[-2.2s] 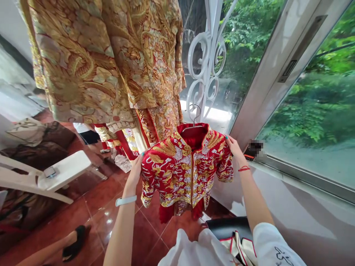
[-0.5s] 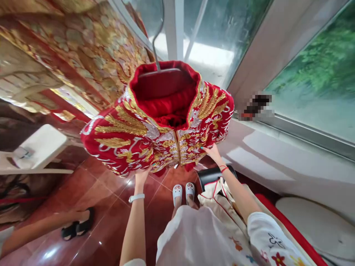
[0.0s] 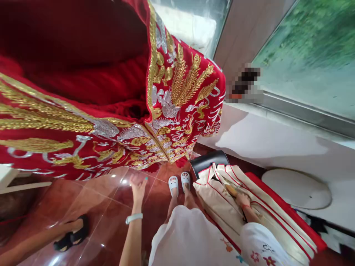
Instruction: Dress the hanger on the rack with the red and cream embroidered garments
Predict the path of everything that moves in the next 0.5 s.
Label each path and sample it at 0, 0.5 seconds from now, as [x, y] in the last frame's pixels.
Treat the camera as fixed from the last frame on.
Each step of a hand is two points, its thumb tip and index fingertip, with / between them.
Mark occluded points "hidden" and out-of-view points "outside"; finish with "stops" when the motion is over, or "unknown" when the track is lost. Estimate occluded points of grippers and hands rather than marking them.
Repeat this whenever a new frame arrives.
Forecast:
cream skirt with red trim: [233, 214] [245, 227]
wooden hanger with black arms: [214, 187] [211, 194]
left hand: [146, 178]/[135, 174] [180, 196]/[182, 177]

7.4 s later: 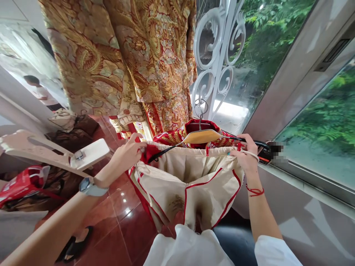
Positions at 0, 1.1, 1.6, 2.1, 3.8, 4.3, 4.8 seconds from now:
cream skirt with red trim: [186, 188] [195, 191] [193, 189] [193, 190] [187, 184] [192, 184] [195, 187]
left hand: [138, 152]/[146, 149] [179, 144]/[179, 140] [181, 161]/[177, 164] [184, 175]/[183, 169] [161, 132]/[166, 136] [180, 142]/[183, 146] [182, 145]/[187, 147]
right hand: [232, 151]/[236, 140] [231, 155]/[228, 138] [232, 154]/[228, 139] [233, 154]/[228, 138] [230, 154]/[224, 139] [230, 155]/[226, 138] [246, 193]/[239, 177]

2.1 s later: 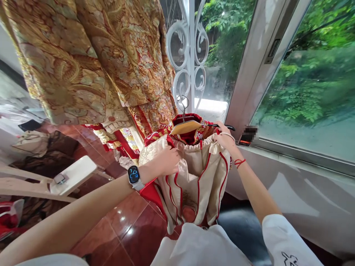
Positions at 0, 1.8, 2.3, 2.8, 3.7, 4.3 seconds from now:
cream skirt with red trim: [189, 177] [182, 171] [186, 171] [190, 175] [198, 167] [197, 171]
wooden hanger with black arms: [185, 128] [186, 128] [184, 127] [189, 128] [193, 123] [190, 123]
left hand: [178, 166]/[176, 161] [150, 128]/[155, 132] [169, 136]/[173, 140] [171, 140]/[177, 141] [182, 137]/[187, 125] [220, 133]/[228, 122]
right hand: [216, 139]/[211, 127] [214, 140]/[208, 128] [215, 140]/[209, 127] [233, 171]/[226, 159] [244, 117]/[243, 118] [243, 115]/[237, 115]

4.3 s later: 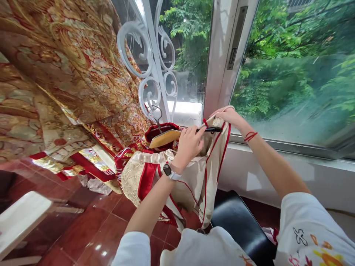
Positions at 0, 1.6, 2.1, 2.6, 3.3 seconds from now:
cream skirt with red trim: [183, 185] [174, 186] [174, 174] stops
wooden hanger with black arms: [166, 137] [157, 142] stops
left hand: [199, 140]/[205, 128] [176, 150]/[182, 139] [176, 189]/[172, 187] [182, 198]/[182, 196] [187, 199]/[188, 199]
right hand: [217, 118]/[212, 119] [179, 149]/[171, 139] [200, 208]/[194, 201] [186, 175]/[185, 174] [190, 198]/[191, 198]

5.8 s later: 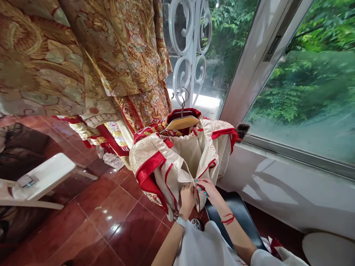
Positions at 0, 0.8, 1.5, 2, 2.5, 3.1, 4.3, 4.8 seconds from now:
cream skirt with red trim: [183, 163] [183, 163] [181, 165] [182, 161] [183, 170] [188, 162] [187, 162] [190, 162]
left hand: [193, 187]/[195, 187] [157, 202]/[160, 201] [194, 178]/[194, 177] [191, 177]/[191, 176] [169, 165]/[174, 157] [177, 144]/[171, 150] [202, 123]/[211, 118] [213, 124]/[219, 120]

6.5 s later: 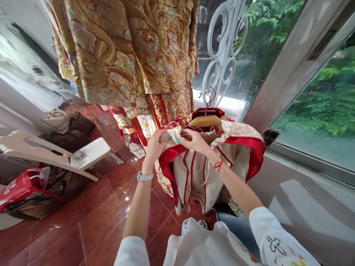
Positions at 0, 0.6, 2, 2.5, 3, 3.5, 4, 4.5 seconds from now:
cream skirt with red trim: [202, 163] [205, 159] [208, 169] [206, 169] [204, 166] [206, 162] [206, 163] [207, 165]
left hand: [168, 136]/[168, 130] [209, 171]/[203, 161] [207, 205]/[206, 216] [212, 167]/[210, 167] [214, 169]/[213, 179] [216, 167]/[216, 180] [203, 165]/[203, 177] [197, 157]/[202, 155]
right hand: [180, 141]/[179, 135] [213, 162]/[212, 157] [196, 141]/[201, 147] [196, 142]/[202, 149] [202, 126]/[193, 138] [203, 159]/[196, 156] [204, 160]/[195, 151] [212, 152]/[205, 157]

